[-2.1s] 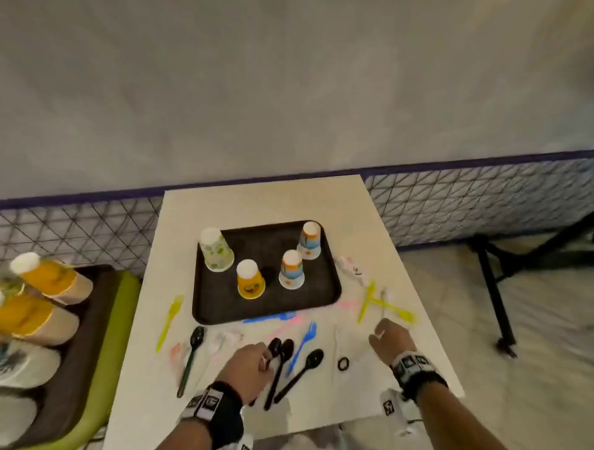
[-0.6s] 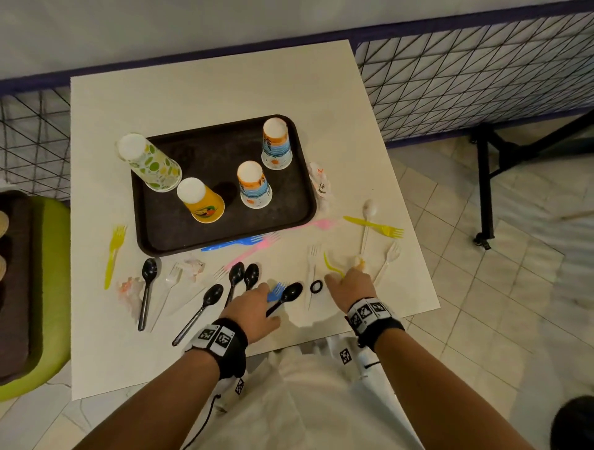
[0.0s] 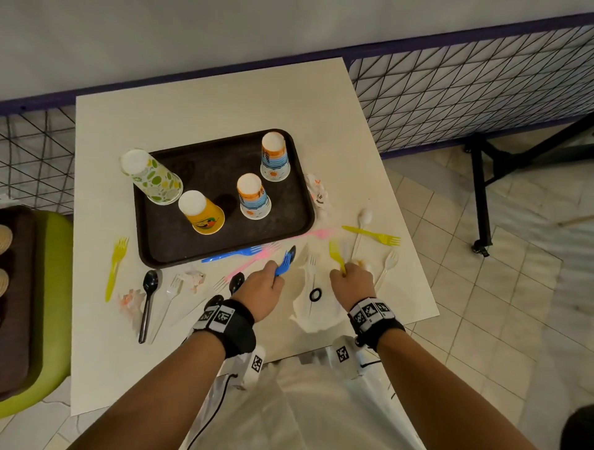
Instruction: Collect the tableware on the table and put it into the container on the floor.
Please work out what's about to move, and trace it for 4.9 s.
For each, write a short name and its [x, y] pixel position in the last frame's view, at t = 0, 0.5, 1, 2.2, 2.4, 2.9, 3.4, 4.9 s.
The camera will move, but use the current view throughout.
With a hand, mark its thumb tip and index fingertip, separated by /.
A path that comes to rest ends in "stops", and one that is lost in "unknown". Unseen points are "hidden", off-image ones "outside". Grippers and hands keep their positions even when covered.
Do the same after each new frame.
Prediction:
yellow plastic fork: [338, 257] [295, 238] [290, 260] [422, 258] [417, 264] [398, 257] [418, 245] [426, 240]
blue plastic fork: [283, 265] [286, 263] [288, 260] [421, 257] [412, 259] [391, 264] [408, 253] [417, 247]
black plastic spoon: [291, 256] [293, 255] [297, 253] [421, 268] [416, 276] [412, 256] [407, 233] [409, 233]
white plastic fork: [311, 278] hidden hidden [308, 267] [305, 268] [332, 269] [359, 259] hidden
small black ring: [316, 295] hidden hidden hidden hidden [341, 281] [371, 265] hidden
white plastic spoon: [386, 266] [386, 266] [386, 266] hidden hidden hidden [405, 232] [416, 229]
yellow-stained crumpled tissue: [362, 265] [362, 265] [362, 265] [362, 265] [362, 265] [362, 265] hidden [355, 254]
left hand: [278, 275]/[275, 274] [291, 255]/[301, 260] [287, 267]/[296, 273] [322, 289]/[305, 282] [320, 290]/[306, 288] [348, 282]/[338, 279] [376, 268]/[369, 267] [362, 260]/[349, 255]
right hand: [337, 274]/[343, 284] [306, 267]/[302, 263] [289, 272]/[288, 279] [414, 269]/[415, 275] [404, 273]/[412, 287] [388, 277]/[394, 283] [401, 262]/[397, 266] [402, 253]/[415, 266]

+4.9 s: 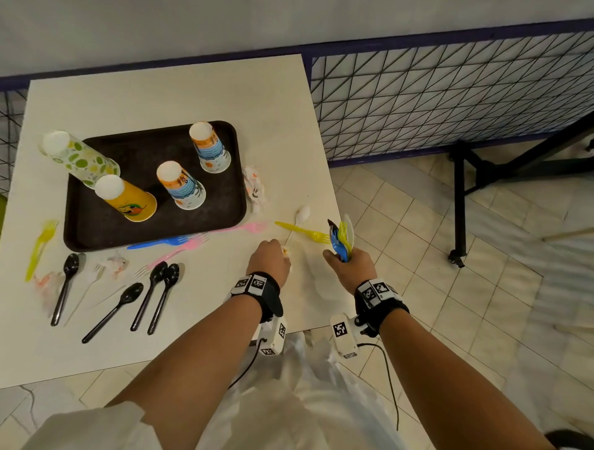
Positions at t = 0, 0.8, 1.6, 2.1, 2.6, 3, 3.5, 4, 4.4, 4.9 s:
yellow plastic fork: [345, 238] [339, 238] [348, 238] [354, 242] [339, 221] [318, 210] [308, 210] [324, 221] [327, 226] [332, 234]
blue plastic fork: [339, 246] [334, 246] [343, 244] [348, 252] [329, 233] [310, 220] [304, 217] [319, 225] [323, 231] [328, 240]
black plastic spoon: [332, 231] [328, 231] [338, 229] [344, 234] [329, 211] [310, 198] hidden hidden hidden hidden
white plastic spoon: [299, 221] [281, 231] [256, 260] [305, 240] [311, 218] [305, 211] [297, 203] [313, 213] [316, 219] [321, 223]
yellow plastic fork: [304, 232] [304, 232] [304, 232] [311, 247] [317, 213] [309, 195] [290, 201] [307, 211] [310, 214] [314, 220]
yellow-stained crumpled tissue: [285, 251] [271, 246] [242, 264] [294, 239] [297, 235] hidden hidden hidden hidden hidden
red-stained crumpled napkin: [254, 187] [254, 187] [254, 187] [254, 187] [254, 187] [254, 187] [254, 187] [257, 185] [274, 215] [250, 226]
left hand: [287, 256]/[277, 251] [273, 253]/[260, 250] [244, 270]/[235, 269] [284, 246]/[284, 241] [310, 239]/[302, 246] [300, 233]/[293, 239] [291, 233]/[284, 247] [256, 196]/[250, 165] [266, 210]/[262, 201] [235, 230]/[239, 216]
right hand: [327, 251]/[338, 266] [331, 252]/[335, 263] [339, 249]/[343, 263] [341, 254]/[342, 266] [314, 229]/[310, 246] [297, 219]/[291, 226] [297, 218]/[291, 231] [313, 229]/[310, 241] [318, 236]/[317, 248] [320, 239]/[318, 252]

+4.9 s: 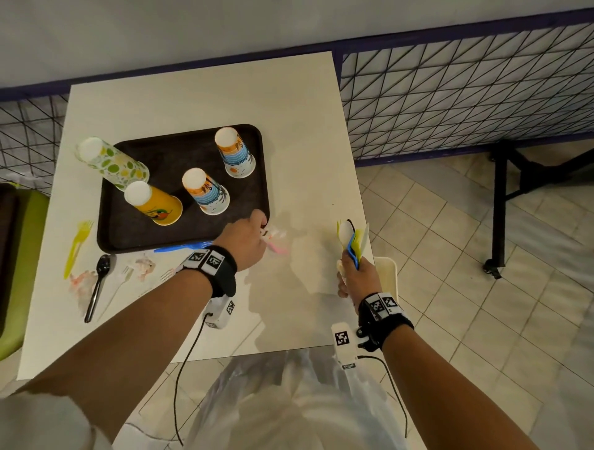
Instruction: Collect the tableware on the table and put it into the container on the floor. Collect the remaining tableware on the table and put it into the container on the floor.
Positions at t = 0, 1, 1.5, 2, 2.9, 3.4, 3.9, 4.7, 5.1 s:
yellow plastic fork: [357, 247] [338, 231] [345, 237] hidden hidden hidden hidden hidden hidden
blue plastic fork: [353, 253] [331, 242] [337, 245] hidden hidden [380, 281] [380, 281] hidden hidden
white plastic spoon: [345, 234] [328, 219] [335, 223] hidden hidden hidden hidden hidden hidden
yellow plastic fork: [339, 232] [321, 214] [326, 221] hidden hidden hidden hidden hidden hidden
red-stained crumpled napkin: [272, 234] [312, 271] [323, 283] hidden hidden hidden hidden hidden hidden
pink plastic utensil: [274, 246] [305, 244] [321, 256] hidden hidden hidden hidden hidden hidden
left hand: [257, 239]/[262, 224] [300, 244]/[308, 255] [307, 261]/[318, 268] unknown
right hand: [344, 252]/[342, 265] [311, 243]/[304, 247] [309, 253]/[310, 254] unknown

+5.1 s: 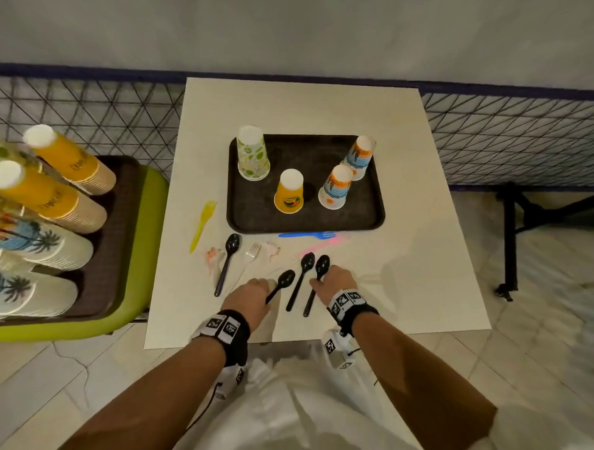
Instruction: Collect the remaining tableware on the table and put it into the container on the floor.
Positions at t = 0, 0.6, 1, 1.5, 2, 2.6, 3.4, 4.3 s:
black plastic spoon: [278, 288] [308, 255] [322, 250] [308, 264] [349, 265] [360, 262] [362, 262] hidden
black plastic spoon: [301, 279] [301, 279] [301, 279] [308, 263] [346, 264] [356, 261] [359, 261] hidden
black plastic spoon: [316, 282] [321, 267] [323, 251] [311, 266] [354, 265] [366, 261] [367, 262] hidden
clear plastic fork: hidden hidden hidden hidden [325, 226] [334, 229] [343, 243] [355, 221]
pink plastic fork: [322, 245] [322, 245] [322, 245] [322, 245] [322, 245] [326, 248] [333, 254] [344, 230]
blue plastic fork: [307, 235] [307, 235] [307, 235] [307, 235] [307, 235] [307, 235] [315, 236] [347, 230]
left hand: [268, 301]/[271, 288] [303, 273]/[298, 268] [283, 273]/[280, 262] [268, 278]/[266, 266] [316, 244]/[308, 240] [314, 247]/[312, 238] [323, 251]/[327, 232] [342, 236]/[335, 245]
right hand: [313, 279]/[326, 282] [310, 252]/[310, 263] [317, 256]/[318, 265] [309, 276]/[317, 274] [347, 275]/[353, 275] [357, 271]/[362, 266] [360, 271]/[363, 267] [370, 229]/[362, 243]

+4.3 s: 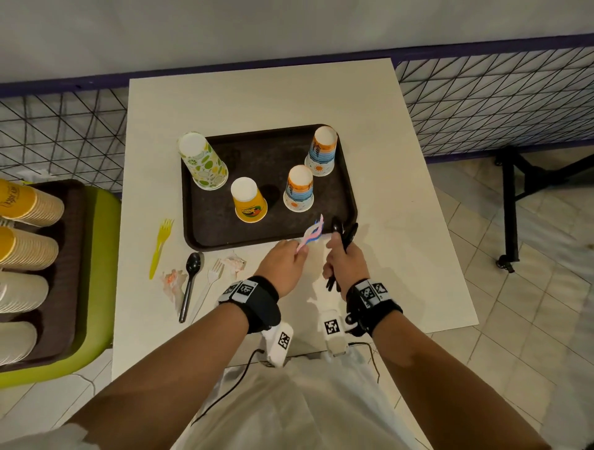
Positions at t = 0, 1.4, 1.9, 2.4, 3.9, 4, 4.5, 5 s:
pink plastic fork: [309, 238] [273, 275] [238, 266] [233, 264] [296, 264] [294, 260] [291, 249] [287, 253]
blue plastic fork: [315, 236] [272, 256] hidden hidden [297, 239] [295, 235] [293, 225] [285, 224]
black plastic spoon: [189, 285] [189, 274] [208, 267] [223, 263] hidden hidden hidden hidden
orange-stained crumpled tissue: [173, 282] hidden [202, 267] hidden hidden hidden hidden hidden
white plastic fork: [210, 283] [210, 283] hidden hidden [235, 254] [239, 253] [258, 255] [247, 237]
left hand: [305, 246]/[300, 255] [186, 290]/[180, 283] [206, 279]/[199, 261] [209, 274]/[217, 278] [233, 265]/[228, 257] [241, 263]/[235, 257] [267, 260]/[267, 266] [244, 249]/[254, 259]
right hand: [335, 235]/[328, 250] [263, 280]/[267, 287] [221, 259]/[220, 273] [213, 263]/[212, 258] [276, 268]/[276, 281] [271, 263]/[268, 277] [265, 253]/[265, 253] [260, 253]/[259, 266]

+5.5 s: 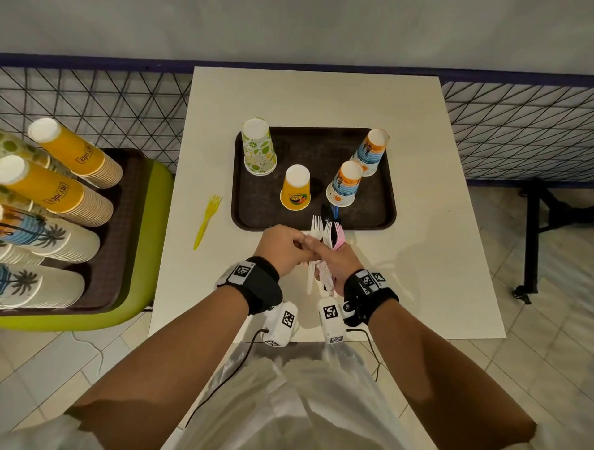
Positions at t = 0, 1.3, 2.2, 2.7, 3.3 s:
pink plastic fork: [339, 239] [314, 231] [378, 246] hidden hidden
blue plastic fork: [335, 215] [306, 208] [384, 222] hidden hidden
white plastic fork: [315, 241] [294, 236] [368, 240] hidden hidden
yellow plastic fork: [206, 221] [240, 215] [353, 246] hidden hidden
left hand: [317, 254]/[315, 250] [239, 227]/[235, 215] [339, 259]/[340, 268] unknown
right hand: [305, 239]/[305, 245] [280, 241]/[284, 242] [346, 241]/[343, 250] unknown

